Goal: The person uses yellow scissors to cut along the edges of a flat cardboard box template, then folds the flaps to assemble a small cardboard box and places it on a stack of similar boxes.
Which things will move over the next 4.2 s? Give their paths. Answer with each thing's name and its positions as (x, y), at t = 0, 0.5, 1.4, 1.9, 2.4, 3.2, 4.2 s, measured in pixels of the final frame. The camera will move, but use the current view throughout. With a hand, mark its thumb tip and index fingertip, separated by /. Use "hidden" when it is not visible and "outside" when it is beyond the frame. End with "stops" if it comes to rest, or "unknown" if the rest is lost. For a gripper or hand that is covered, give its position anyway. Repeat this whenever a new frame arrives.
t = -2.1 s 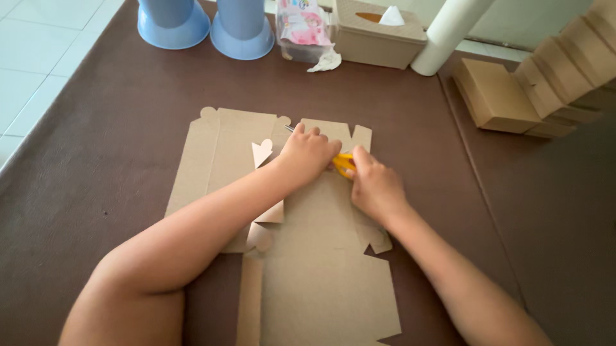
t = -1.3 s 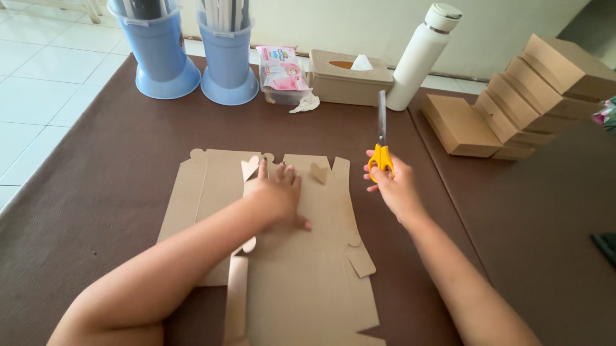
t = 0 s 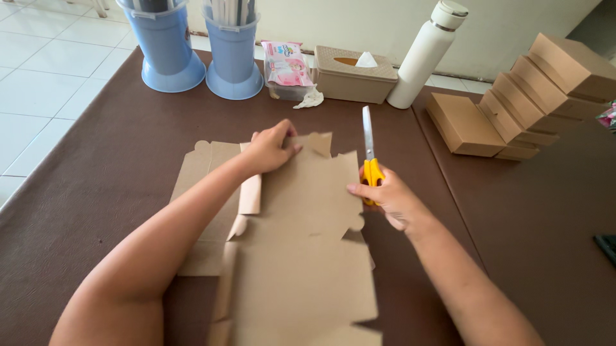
yellow-handled scissors: (371, 160) (374, 159) (355, 150) (322, 170) stops
flat cardboard box template: (300, 235) (308, 224) (301, 230) (304, 232) (306, 231) (305, 232) (303, 237)
left hand: (300, 147)/(293, 134) (320, 209)/(321, 168) (324, 190)/(322, 162) (325, 190)/(320, 160) (316, 178)/(318, 158) (320, 167)/(311, 166) (317, 173)/(310, 170)
right hand: (348, 187)/(359, 178) (366, 177)/(369, 171) (364, 165)/(364, 163) (339, 179)/(336, 167) (350, 180)/(341, 168) stops

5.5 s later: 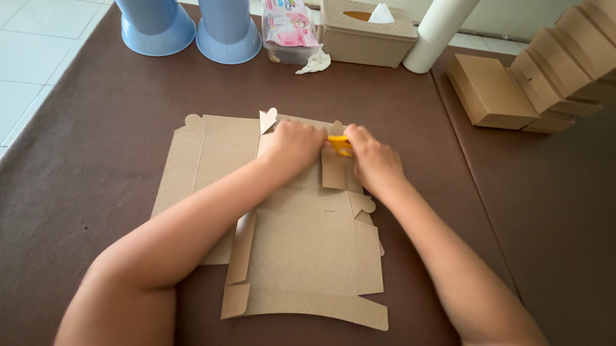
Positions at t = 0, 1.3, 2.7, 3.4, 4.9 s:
yellow-handled scissors: (330, 140) (331, 142) (334, 155) (337, 167) (336, 169)
left hand: (325, 145)/(313, 142) (322, 145)/(313, 143) (318, 165)/(317, 161) (313, 179)/(316, 174) (321, 182)/(318, 177)
right hand: (362, 153)/(351, 137) (365, 152)/(354, 138) (362, 160)/(357, 156) (368, 175)/(361, 169) (368, 174)/(356, 166)

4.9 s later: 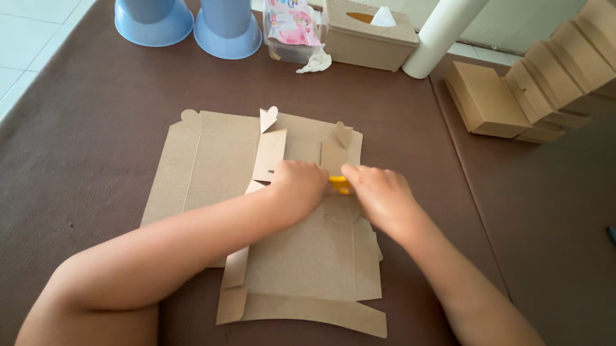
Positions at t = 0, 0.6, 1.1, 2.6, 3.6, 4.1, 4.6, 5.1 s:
yellow-handled scissors: (332, 181) (330, 171) (332, 160) (332, 156) stops
left hand: (316, 193)/(313, 188) (315, 184)/(311, 176) (324, 165)/(315, 151) (320, 157)/(313, 153) stops
right hand: (365, 189)/(354, 180) (364, 181)/(352, 171) (364, 175)/(353, 158) (360, 170)/(348, 153) stops

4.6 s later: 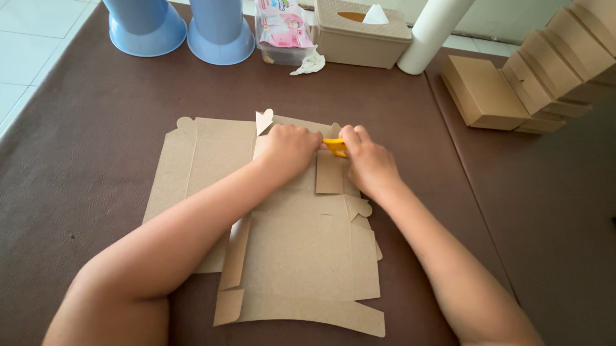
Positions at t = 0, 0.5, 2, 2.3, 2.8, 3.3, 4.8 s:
left hand: (320, 147)/(309, 146) (316, 149)/(309, 146) (317, 146)/(307, 143) (316, 150)/(316, 126) (322, 171)/(320, 138) (317, 169)/(315, 137) (316, 145)/(310, 145)
right hand: (358, 161)/(346, 137) (358, 156)/(346, 140) (354, 150)/(344, 137) (355, 152)/(346, 136) (353, 149)/(343, 133) (351, 151)/(344, 136) (356, 159)/(345, 140)

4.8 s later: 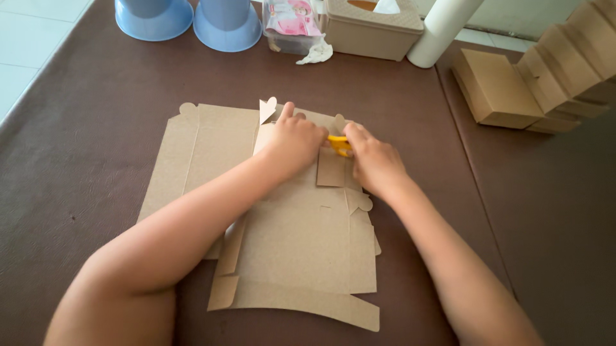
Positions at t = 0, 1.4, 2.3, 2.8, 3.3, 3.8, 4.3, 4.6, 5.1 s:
yellow-handled scissors: (331, 140) (328, 148) (331, 158) (332, 163) (335, 166) (398, 163) (385, 171) (387, 170) (388, 154)
flat cardboard box template: (302, 206) (303, 199) (304, 206) (304, 204) (304, 202) (306, 240) (305, 202) (308, 201) (301, 202)
left hand: (321, 140)/(315, 140) (313, 152)/(312, 151) (308, 166)/(311, 160) (310, 169)/(313, 163) (321, 169)/(320, 156) (365, 230)/(344, 190) (320, 219)/(328, 153) (322, 217)/(333, 152) (331, 203)/(332, 152)
right hand: (361, 154)/(350, 135) (362, 160)/(349, 147) (358, 169)/(347, 156) (359, 173)/(349, 164) (362, 181)/(351, 168) (388, 188)/(387, 179) (377, 199)/(377, 194) (373, 201)/(366, 182) (373, 179)/(372, 172)

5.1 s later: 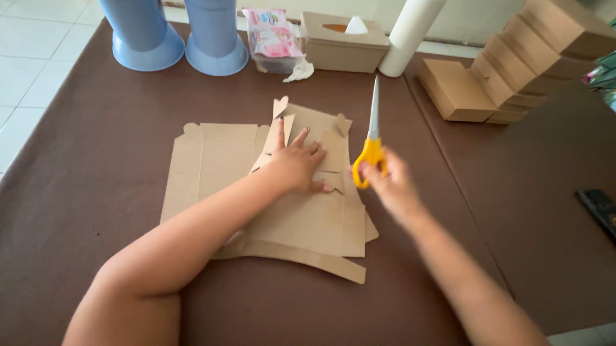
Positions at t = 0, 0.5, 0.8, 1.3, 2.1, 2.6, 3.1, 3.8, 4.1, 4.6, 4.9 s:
yellow-handled scissors: (372, 140) (329, 158) (328, 159) (329, 162) (328, 159) (327, 159) (328, 159) (327, 157) (332, 157) stops
left hand: (328, 191)/(324, 148) (323, 191)/(323, 149) (321, 191)/(315, 148) (315, 166)/(313, 156) (330, 180)/(320, 158) (331, 180)/(322, 156) (332, 179)/(323, 155) (331, 177)/(322, 154) (326, 163)/(317, 150) (315, 164)/(317, 161) (312, 170)/(321, 163)
right hand: (363, 163)/(361, 158) (343, 173)/(350, 160) (349, 170)/(350, 160) (350, 168)/(350, 158) (352, 166)/(346, 153) (355, 165)/(346, 153) (357, 166)/(347, 154) (354, 163)/(345, 151) (359, 165)/(350, 151) (354, 163)/(348, 154) (353, 166)/(349, 156)

